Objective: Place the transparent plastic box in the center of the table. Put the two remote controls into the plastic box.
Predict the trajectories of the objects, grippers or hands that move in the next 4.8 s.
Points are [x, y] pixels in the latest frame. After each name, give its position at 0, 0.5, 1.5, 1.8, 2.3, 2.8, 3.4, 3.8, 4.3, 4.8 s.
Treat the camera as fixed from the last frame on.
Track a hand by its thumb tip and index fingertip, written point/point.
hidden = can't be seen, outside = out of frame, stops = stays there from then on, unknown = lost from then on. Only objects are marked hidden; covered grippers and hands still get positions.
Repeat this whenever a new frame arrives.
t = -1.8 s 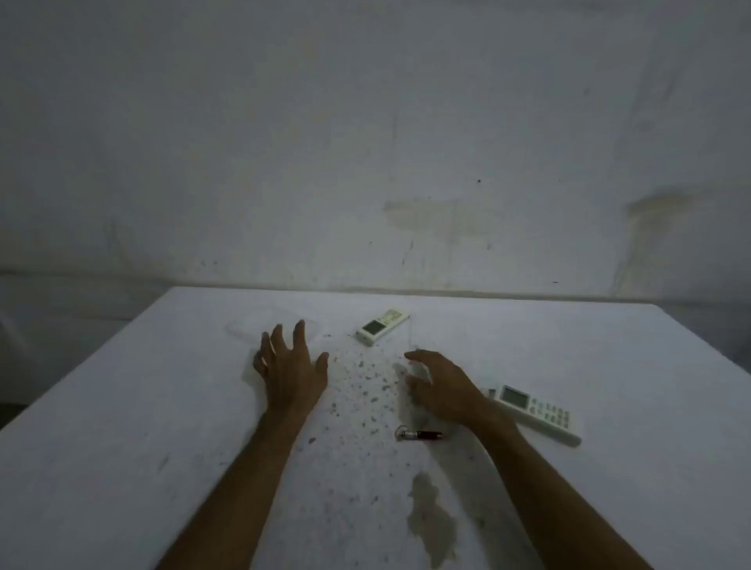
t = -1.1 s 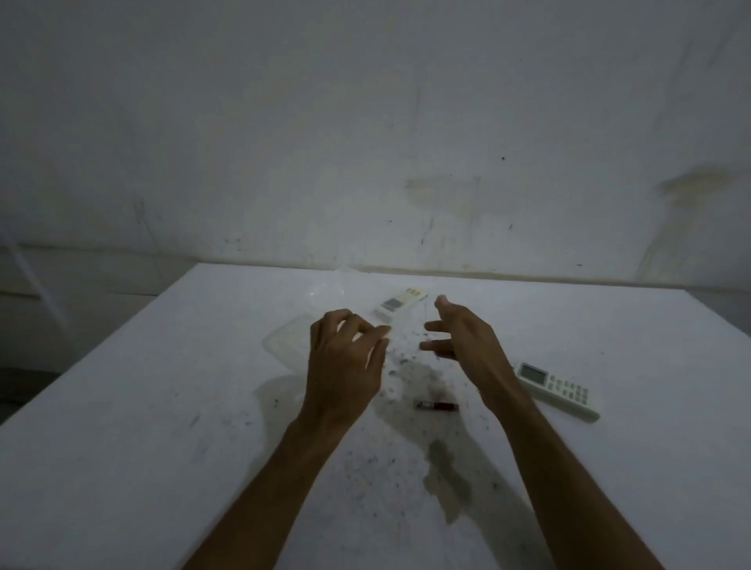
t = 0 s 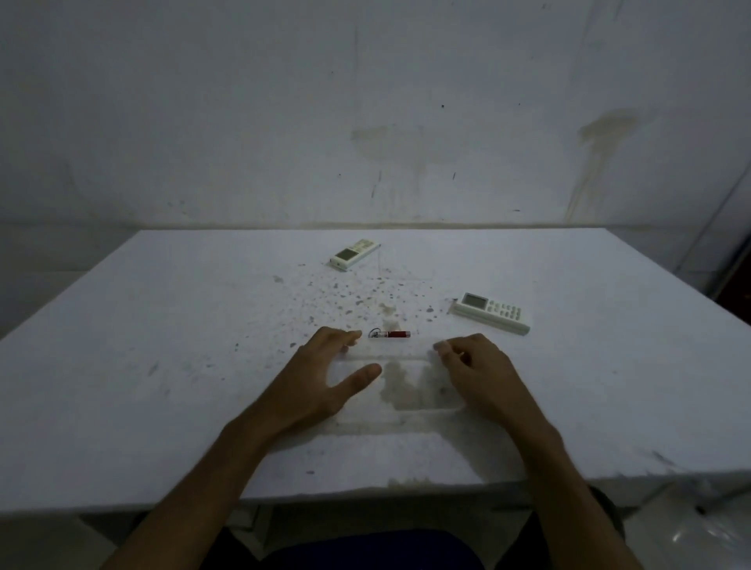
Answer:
white remote control: [492, 313] [489, 309] [390, 369] [392, 391] [400, 394] [409, 396] stops
cream remote control: [354, 254] [354, 254] [354, 254] [354, 254] [354, 254] [354, 254] [354, 254] [353, 254] [369, 244] [368, 303]
left hand: [375, 368]/[363, 335] [339, 306]/[348, 312] [374, 423]/[351, 331] [378, 419]/[350, 329] [378, 418]/[351, 329] [363, 348]/[346, 303] [365, 263]/[329, 249] [346, 261]/[331, 260] [351, 272]/[339, 252] [344, 265]/[343, 253]
right hand: [445, 341]/[439, 351] [475, 318]/[473, 303] [382, 382]/[366, 346] [381, 389]/[364, 374] [371, 387]/[362, 378] [390, 312]/[385, 314] [393, 291]/[391, 287] [393, 288]/[391, 285] [394, 238]/[381, 248] [360, 274]/[344, 268]

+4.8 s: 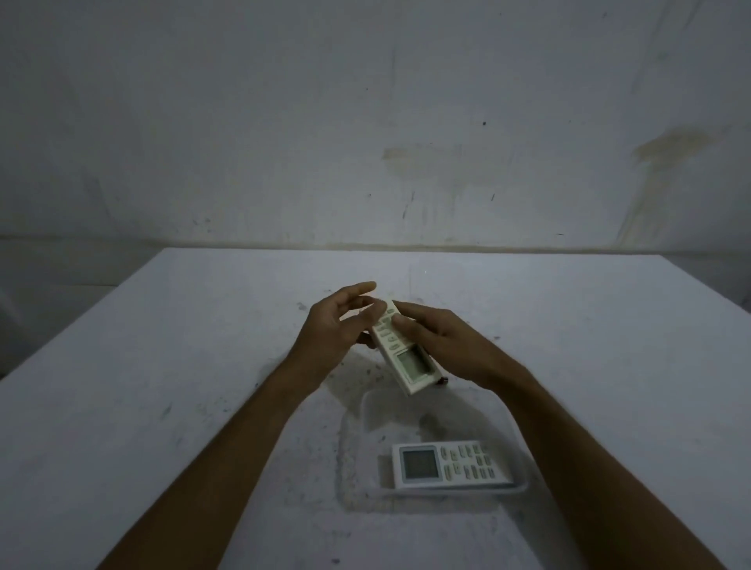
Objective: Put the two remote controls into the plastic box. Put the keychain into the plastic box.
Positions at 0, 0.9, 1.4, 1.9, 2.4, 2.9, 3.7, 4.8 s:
cream remote control: [404, 347] [449, 400] [442, 421] stops
red keychain: [439, 381] [439, 381] [439, 381] [439, 381] [439, 381] [439, 381] [406, 350] [403, 357]
left hand: [379, 303]/[377, 287] [411, 376]/[423, 376] [421, 505]/[397, 380] [417, 493]/[394, 434] [407, 448]/[399, 413] [401, 369]/[409, 371] [402, 350]/[404, 339] [395, 345]/[406, 346]
right hand: [397, 315]/[378, 306] [453, 413]/[438, 371] [433, 435]/[422, 393] [464, 422]/[451, 397] [488, 412]/[479, 387] [452, 356]/[445, 345] [419, 345]/[409, 353] [414, 340]/[407, 343]

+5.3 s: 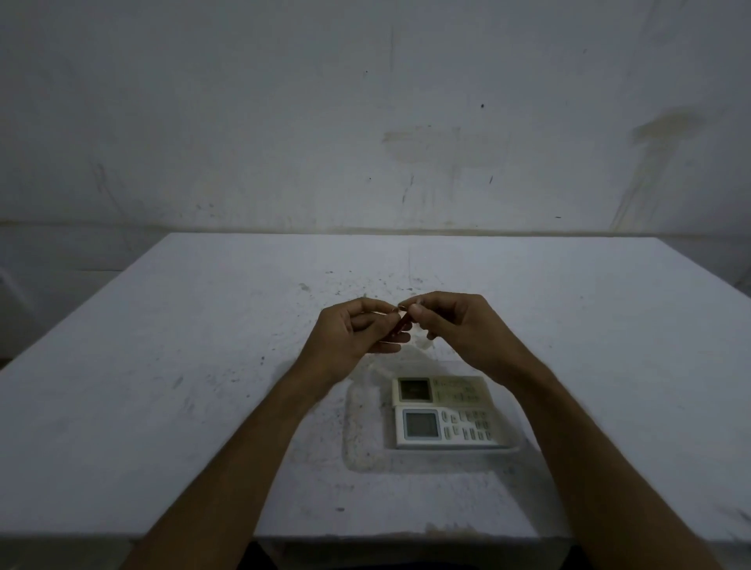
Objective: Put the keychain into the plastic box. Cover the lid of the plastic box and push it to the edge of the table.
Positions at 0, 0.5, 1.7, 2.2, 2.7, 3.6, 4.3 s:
red keychain: [401, 322] [400, 334] [389, 424] stops
transparent plastic lid: hidden hidden hidden hidden [421, 298] [415, 257] [442, 370]
left hand: [393, 317]/[395, 311] [393, 325]/[390, 322] [385, 445]/[396, 352] [371, 425]/[390, 355] [405, 302]/[392, 286] [373, 234]/[337, 225] [365, 349]/[370, 346]
right hand: [416, 307]/[400, 307] [409, 314]/[397, 307] [384, 400]/[380, 406] [390, 359]/[389, 357] [438, 286]/[446, 290] [476, 252]/[457, 263] [481, 306]/[470, 297]

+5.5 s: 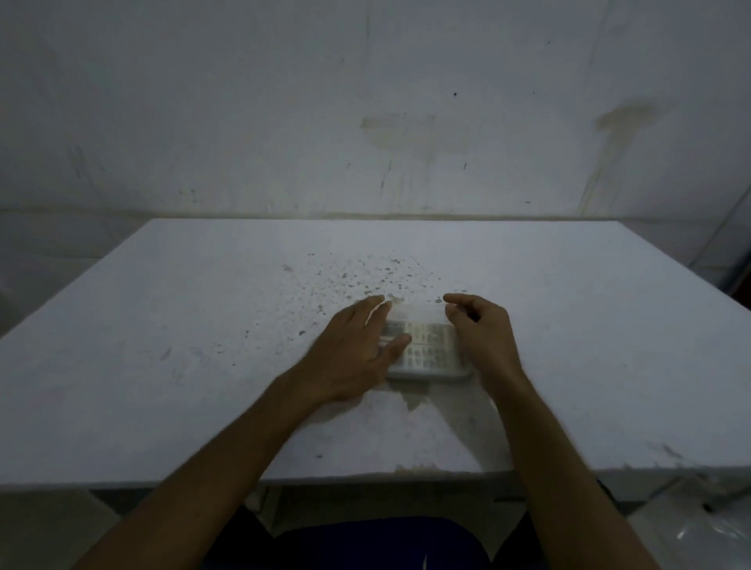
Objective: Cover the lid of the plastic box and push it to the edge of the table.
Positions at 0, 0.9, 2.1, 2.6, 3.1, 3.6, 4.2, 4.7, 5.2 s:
transparent plastic box: [408, 350] [386, 330] [382, 330] stops
transparent plastic lid: [411, 333] [386, 322] [382, 321] stops
left hand: [406, 335]/[387, 300] [414, 354]/[393, 286] [412, 344]/[385, 290] [411, 346]/[395, 288] [402, 336]/[381, 285] [396, 333]/[373, 284] [386, 318]/[355, 286] [382, 319]/[356, 288] [386, 350]/[358, 291]
right hand: [455, 302]/[446, 294] [432, 295]/[428, 300] [429, 307]/[428, 316] [418, 290]/[419, 307] [428, 294]/[424, 294] [431, 294]/[426, 294] [422, 299]/[422, 275] [387, 296]/[380, 287] [398, 292]/[401, 298]

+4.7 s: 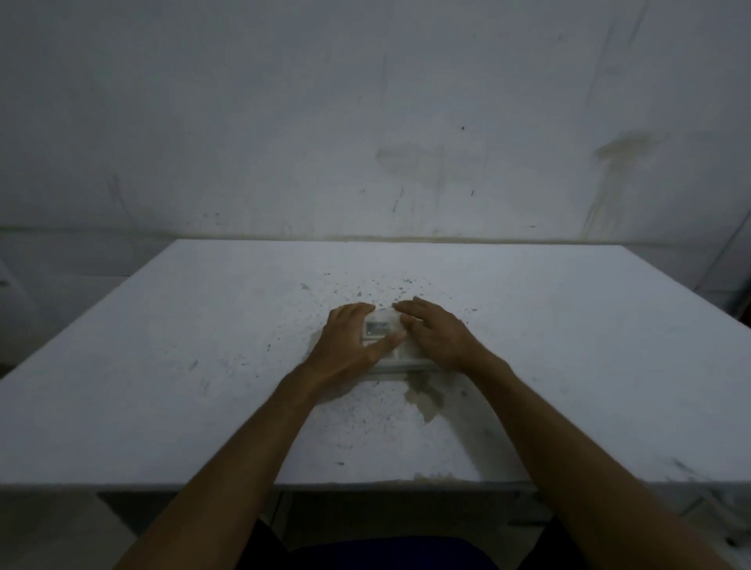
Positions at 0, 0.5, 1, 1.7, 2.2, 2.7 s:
transparent plastic box: [397, 344] [398, 343] [388, 315] [353, 272] [307, 247] [288, 242]
transparent plastic lid: [397, 337] [398, 336] [388, 309] [352, 266] [306, 242] [287, 237]
left hand: [400, 334]/[375, 305] [405, 364]/[376, 309] [397, 345]/[364, 281] [331, 305]/[304, 246] [256, 267]/[246, 257] [259, 265]/[244, 254]
right hand: [405, 313]/[397, 304] [415, 309]/[417, 316] [442, 312]/[443, 307] [389, 270]/[387, 273] [331, 245]/[332, 253] [317, 247]/[314, 252]

